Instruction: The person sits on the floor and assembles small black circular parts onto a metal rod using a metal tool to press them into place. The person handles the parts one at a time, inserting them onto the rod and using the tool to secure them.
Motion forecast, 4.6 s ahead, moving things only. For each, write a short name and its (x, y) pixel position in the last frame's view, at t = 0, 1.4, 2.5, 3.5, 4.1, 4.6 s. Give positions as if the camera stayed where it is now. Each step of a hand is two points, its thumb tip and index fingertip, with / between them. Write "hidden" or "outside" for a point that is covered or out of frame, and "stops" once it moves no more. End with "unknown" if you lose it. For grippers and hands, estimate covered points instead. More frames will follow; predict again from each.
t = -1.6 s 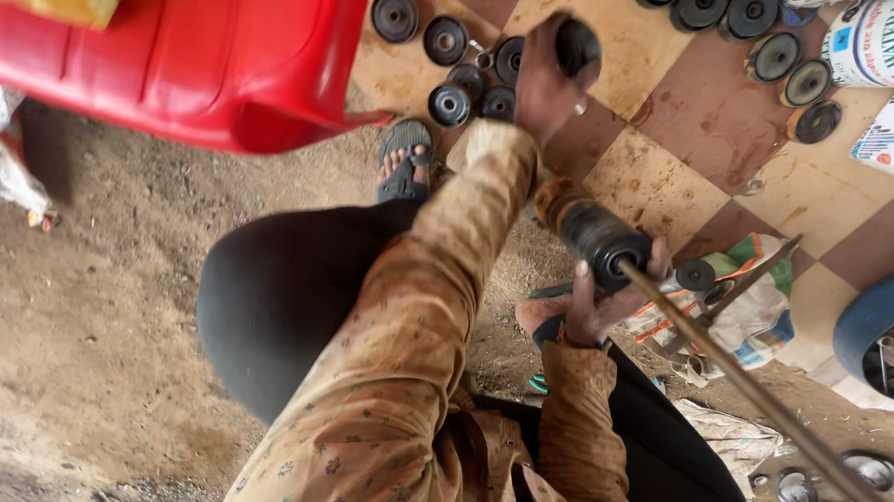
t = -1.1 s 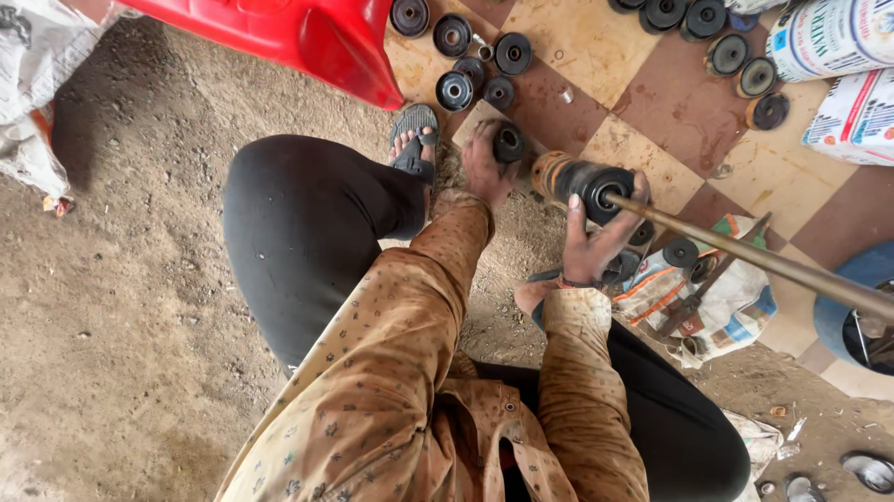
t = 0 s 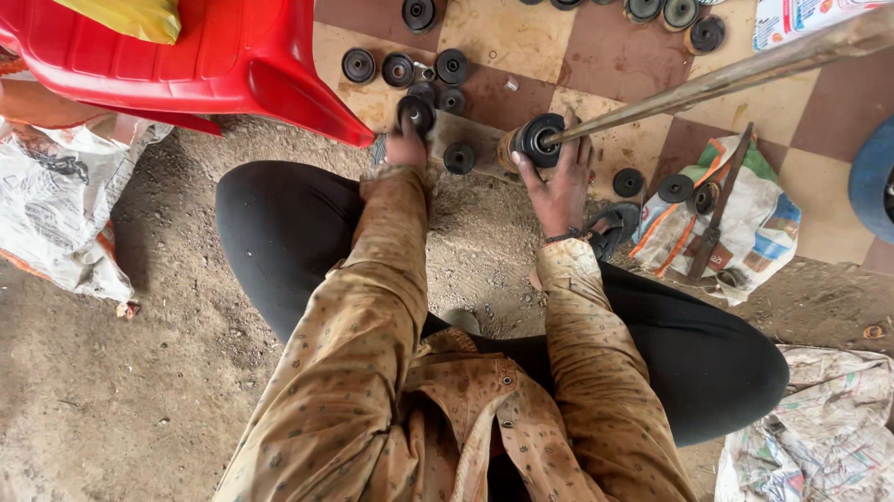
long metal rod with stacked parts: (643, 107) (640, 100) (595, 110) (635, 31) (636, 26) (631, 43)
grey-black impeller disc: (460, 158) (503, 101) (661, 69) (803, 37) (709, 62) (815, 82)
left hand: (434, 110)/(410, 96) (491, 117)/(491, 119) (632, 90)/(618, 85) (646, 80)/(643, 60) (653, 71)/(655, 63) (650, 74)/(658, 72)
right hand: (515, 156)/(573, 111) (516, 152)/(574, 102) (640, 116)/(643, 82) (773, 83)/(890, 9) (694, 94)/(783, 44) (829, 112)/(797, 61)

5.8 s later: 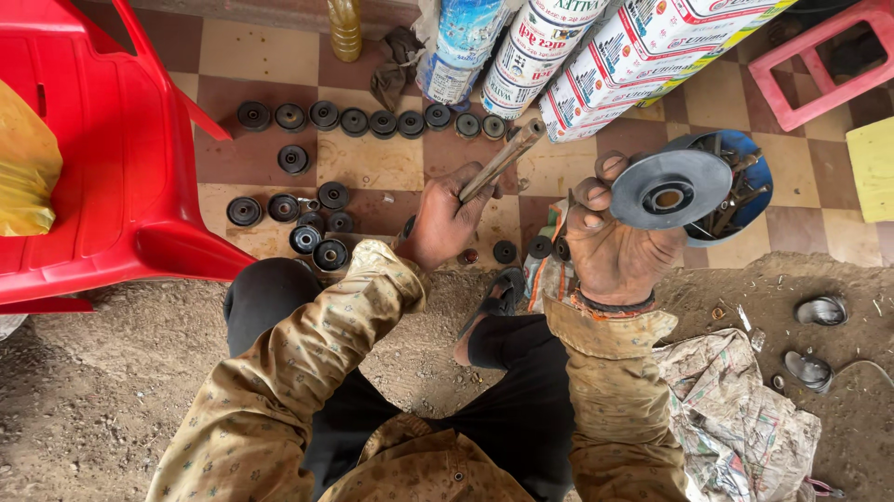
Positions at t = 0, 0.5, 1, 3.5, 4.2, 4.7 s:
long metal rod with stacked parts: (489, 170) (481, 174) (472, 182) hidden (364, 245) (362, 234)
grey-black impeller disc: (670, 191) (602, 138) (518, 134) hidden (444, 229) (439, 239)
right hand: (674, 213)/(642, 176) (629, 159)/(622, 110) (529, 145)/(527, 107) (480, 239)/(485, 232) (526, 280)/(537, 282) (485, 268)/(487, 269)

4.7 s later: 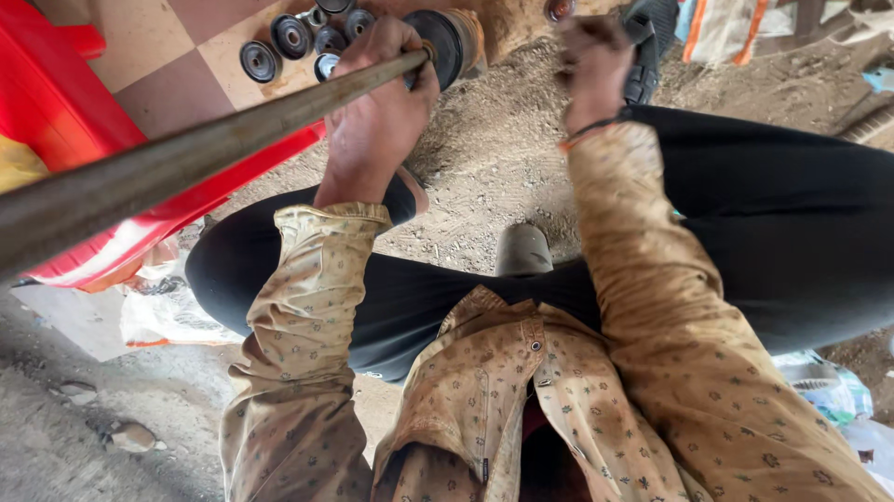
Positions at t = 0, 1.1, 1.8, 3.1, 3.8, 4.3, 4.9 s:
long metal rod with stacked parts: (307, 106) (298, 66) (311, 63) (315, 109) (320, 91) (322, 86) (323, 55)
grey-black impeller disc: (437, 49) (440, 65) stops
thin metal tool: hidden (468, 102) hidden (467, 76) (471, 91) stops
right hand: (568, 31)/(575, 29) (475, 140)/(483, 144) (509, 100)/(519, 103) (480, 118)/(495, 126) (484, 135)/(497, 141) stops

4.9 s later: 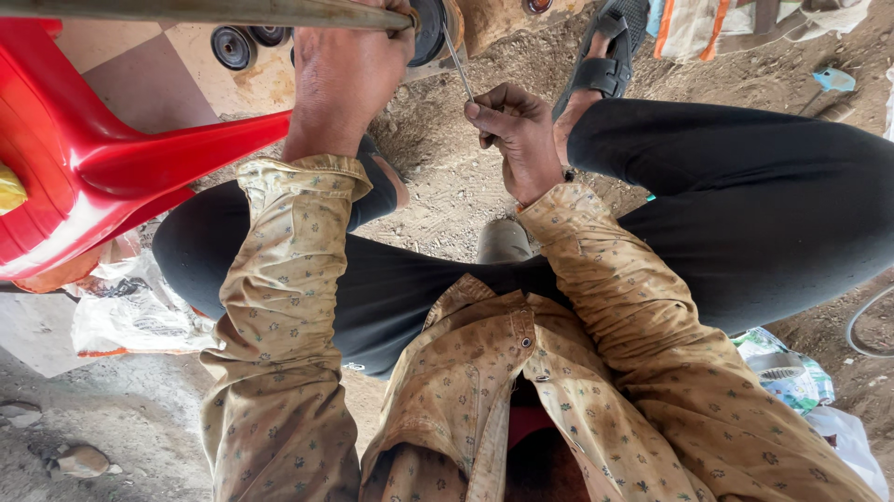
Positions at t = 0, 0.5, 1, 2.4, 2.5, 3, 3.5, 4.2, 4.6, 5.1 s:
long metal rod with stacked parts: (307, 10) (354, 15) (304, 23) (305, 19) (305, 18) (309, 23) (305, 48) (397, 16) outside outside
thin metal tool: (458, 64) (455, 60) (453, 74) (441, 83) (446, 75) hidden hidden hidden hidden hidden
left hand: (402, 21)/(398, 9) (404, 20)/(396, 14) (412, 31)/(395, 16) (410, 28)/(400, 19) (409, 25)/(399, 20) (409, 20)/(394, 13) (412, 21)/(402, 15) (421, 20)/outside outside (401, 29)/outside
right hand: (471, 107)/(481, 112) (464, 110)/(474, 113) (457, 110)/(468, 115) (444, 114)/(455, 119) (447, 110)/(458, 115) (509, 60)/(516, 77) (646, 9)/(647, 20) (452, 110)/(453, 102) (326, 108)/(305, 65) (412, 171)/(403, 142)

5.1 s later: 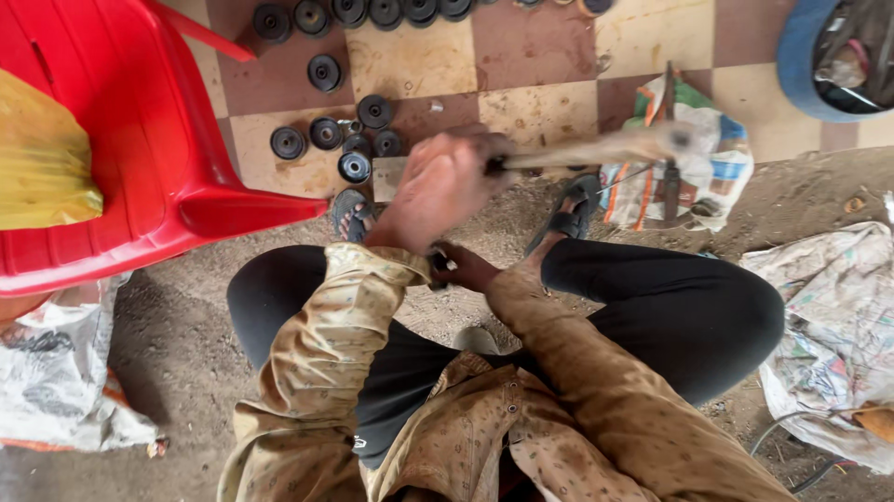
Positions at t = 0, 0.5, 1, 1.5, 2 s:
long metal rod with stacked parts: (545, 158) (553, 97) (528, 130) (555, 120) (563, 112)
black cup-shaped ring part: (439, 262) outside (646, 105) hidden hidden
left hand: (504, 172)/(505, 154) (524, 156)/(508, 139) (513, 154)/(501, 135) (570, 157)/(563, 94) (556, 136)/(560, 104)
right hand: (429, 276)/(422, 251) (825, 206)/outside (584, 191)/(742, 31) (485, 181)/(510, 133) (482, 188)/(516, 135)

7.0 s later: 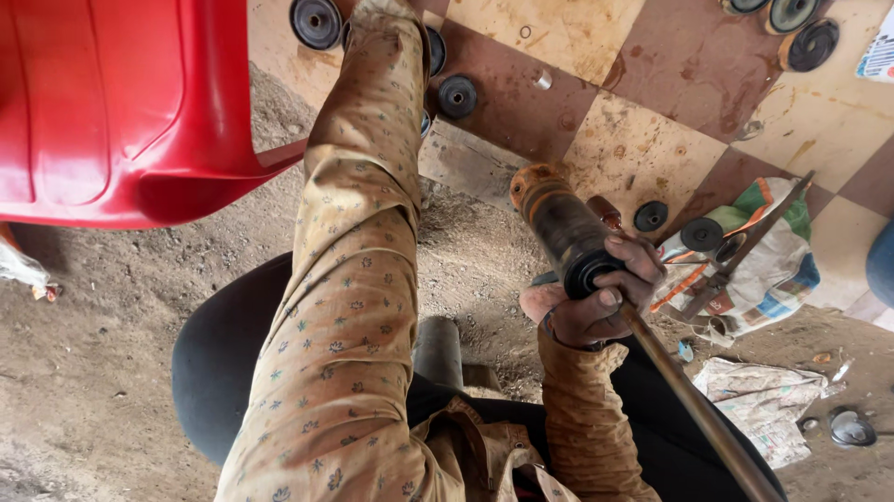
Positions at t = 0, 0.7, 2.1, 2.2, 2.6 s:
long metal rod with stacked parts: (645, 335) (648, 339) (675, 251) (690, 243) (666, 242)
right hand: (612, 288)/(603, 278) (613, 288)/(601, 275) (597, 262)/(606, 238) (596, 260)/(604, 235) (599, 255)/(610, 225)

